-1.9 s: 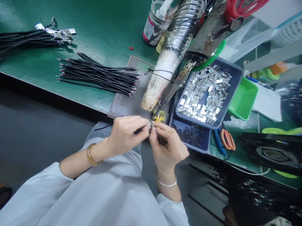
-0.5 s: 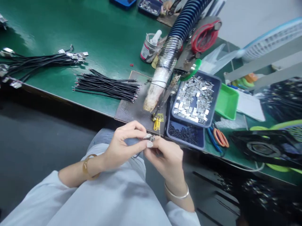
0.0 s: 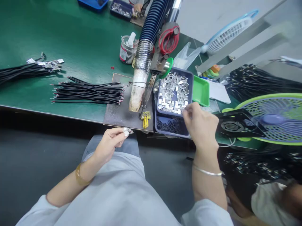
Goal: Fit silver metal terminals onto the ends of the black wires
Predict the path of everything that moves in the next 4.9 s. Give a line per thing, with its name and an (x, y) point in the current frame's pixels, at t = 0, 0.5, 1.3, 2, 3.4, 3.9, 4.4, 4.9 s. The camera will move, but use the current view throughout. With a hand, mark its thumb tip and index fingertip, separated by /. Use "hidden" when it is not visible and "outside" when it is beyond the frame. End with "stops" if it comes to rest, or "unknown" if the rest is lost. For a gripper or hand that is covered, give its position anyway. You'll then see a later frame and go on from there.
black wire: (116, 136) (119, 135) (127, 132) (113, 137) (127, 124) (128, 121) (128, 123) (126, 123)
silver metal terminal: hidden hidden (146, 125) (143, 124) (145, 118) (144, 116) (143, 118) (143, 119)
thin silver solder wire: (147, 100) (147, 86) (152, 112) (151, 111) hidden hidden hidden hidden
left hand: (134, 133)/(131, 136) (138, 137)/(134, 135) (147, 130)/(140, 131) (140, 129)/(143, 134) (141, 121)/(141, 125) (143, 119)/(143, 121) (140, 120)/(141, 124) (140, 121)/(143, 124)
right hand: (183, 109)/(182, 108) (178, 96)/(175, 97) (148, 128)/(146, 130) (144, 128)/(143, 129) (145, 126)/(144, 130) (143, 125)/(143, 128) (143, 125)/(144, 126) (142, 124)/(143, 124)

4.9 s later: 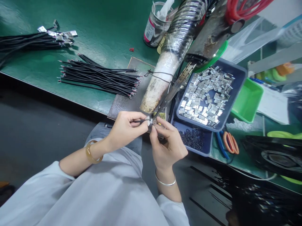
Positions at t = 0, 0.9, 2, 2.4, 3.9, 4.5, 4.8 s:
black wire: (132, 122) (130, 133) (133, 123) (134, 121) (35, 36) hidden hidden
silver metal terminal: (154, 122) (153, 132) (154, 122) (155, 119) (64, 32) hidden hidden
thin silver solder wire: hidden (165, 121) hidden hidden hidden hidden (186, 123)
left hand: (149, 123)/(152, 127) (147, 136)/(147, 141) (147, 122)/(152, 125) (149, 119)/(152, 127) (79, 37)/(69, 42) (114, 91)/(119, 94) (117, 66)/(123, 68)
right hand: (152, 127)/(152, 128) (157, 133)/(155, 135) (152, 127)/(152, 130) (152, 125)/(153, 128) (186, 129)/(182, 131) (182, 128)/(183, 135) (195, 138)/(202, 150)

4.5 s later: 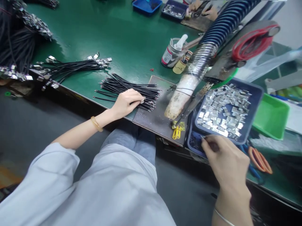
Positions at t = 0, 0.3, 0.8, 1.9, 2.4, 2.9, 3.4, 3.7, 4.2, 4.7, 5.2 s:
black wire: hidden (140, 84) (152, 129) (159, 134) (157, 132) (159, 126) (159, 125) (159, 126) (158, 126) (159, 124) (158, 127)
silver metal terminal: hidden (224, 146) (208, 144) (188, 133) (180, 134) (179, 126) (180, 125) (179, 125) (178, 127) (178, 124) (178, 129)
thin silver solder wire: hidden (210, 129) (198, 126) (187, 123) (184, 125) (185, 124) (183, 123) (182, 124) (184, 122) hidden hidden
left hand: (141, 100)/(145, 102) (150, 82)/(153, 83) (168, 128)/(172, 129) (183, 137)/(173, 137) (175, 136)/(172, 138) (174, 127)/(169, 132) (174, 127)/(171, 132) (175, 129)/(172, 133) (172, 128)/(174, 133) (173, 125)/(177, 129) (171, 129)/(174, 132)
right hand: (204, 135)/(205, 143) (220, 142)/(229, 154) (204, 143)/(212, 151) (188, 142)/(188, 141) (180, 140)/(183, 141) (175, 131)/(176, 135) (174, 131)/(175, 134) (174, 132)/(175, 135) (176, 131)/(178, 136) stops

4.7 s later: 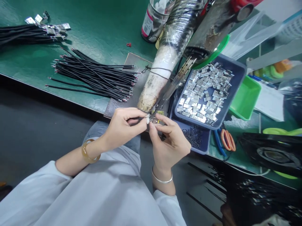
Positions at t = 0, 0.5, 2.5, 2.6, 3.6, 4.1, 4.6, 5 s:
black wire: (132, 119) (131, 122) (129, 134) (131, 148) (133, 134) (136, 139) (128, 134) (131, 128)
silver metal terminal: (152, 118) (152, 123) (154, 135) (156, 158) (158, 133) (155, 135) (155, 133) (154, 128)
thin silver solder wire: hidden hidden (161, 122) (203, 142) hidden hidden (164, 120) (156, 131)
left hand: (147, 120)/(151, 124) (145, 124)/(148, 127) (147, 139)/(143, 142) (147, 159)/(148, 159) (146, 133)/(145, 141) (147, 134)/(145, 143) (146, 134)/(150, 137) (143, 126)/(146, 132)
right hand: (150, 123)/(151, 129) (151, 125)/(152, 131) (161, 142)/(159, 142) (205, 158)/(186, 147) (164, 134)/(159, 136) (155, 131)/(151, 140) (167, 139)/(167, 134) (153, 133)/(154, 134)

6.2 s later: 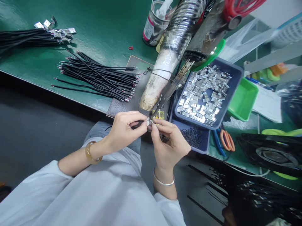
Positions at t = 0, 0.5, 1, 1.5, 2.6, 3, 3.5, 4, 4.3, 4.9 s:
black wire: (133, 124) (133, 144) (149, 148) (136, 143) (127, 129) (133, 131) (134, 132) (135, 134) (135, 135) (133, 131)
silver metal terminal: hidden hidden hidden hidden hidden (194, 122) (156, 130) (154, 129) (155, 128) (158, 131)
thin silver solder wire: (159, 115) (157, 129) (171, 132) (159, 133) (174, 81) (172, 91) (168, 113) (168, 113) (167, 113) (171, 114)
left hand: (145, 121)/(148, 126) (141, 180)/(136, 187) (151, 190)/(146, 190) (141, 140)/(141, 143) (146, 137)/(139, 133) (153, 138)/(148, 133) (154, 135)/(150, 136) (154, 135)/(150, 137) (157, 134)/(146, 136) (155, 134)/(151, 136)
right hand: (152, 125)/(152, 127) (137, 151)/(138, 157) (147, 155)/(150, 166) (137, 148)/(134, 153) (208, 93)/(206, 95) (201, 122)/(201, 130) (154, 133)/(152, 133) (153, 133)/(152, 135) (158, 134)/(155, 133) (169, 139)/(165, 141)

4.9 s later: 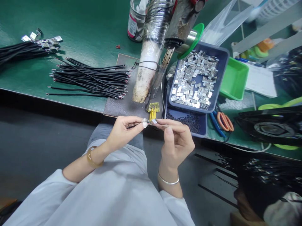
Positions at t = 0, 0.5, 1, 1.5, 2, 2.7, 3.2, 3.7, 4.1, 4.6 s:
black wire: (130, 126) (130, 121) (129, 114) (129, 112) (130, 115) stops
silver metal terminal: (154, 122) (149, 118) (150, 110) (151, 108) (149, 111) stops
left hand: (151, 125)/(149, 128) (152, 121)/(147, 125) (146, 111)/(145, 117) (144, 111)/(145, 117) (142, 115)/(146, 117) (141, 113)/(144, 117) (143, 115)/(144, 117) stops
right hand: (165, 127)/(162, 130) (154, 124)/(154, 126) (149, 117)/(147, 124) (148, 117)/(147, 124) (148, 116)/(148, 120) stops

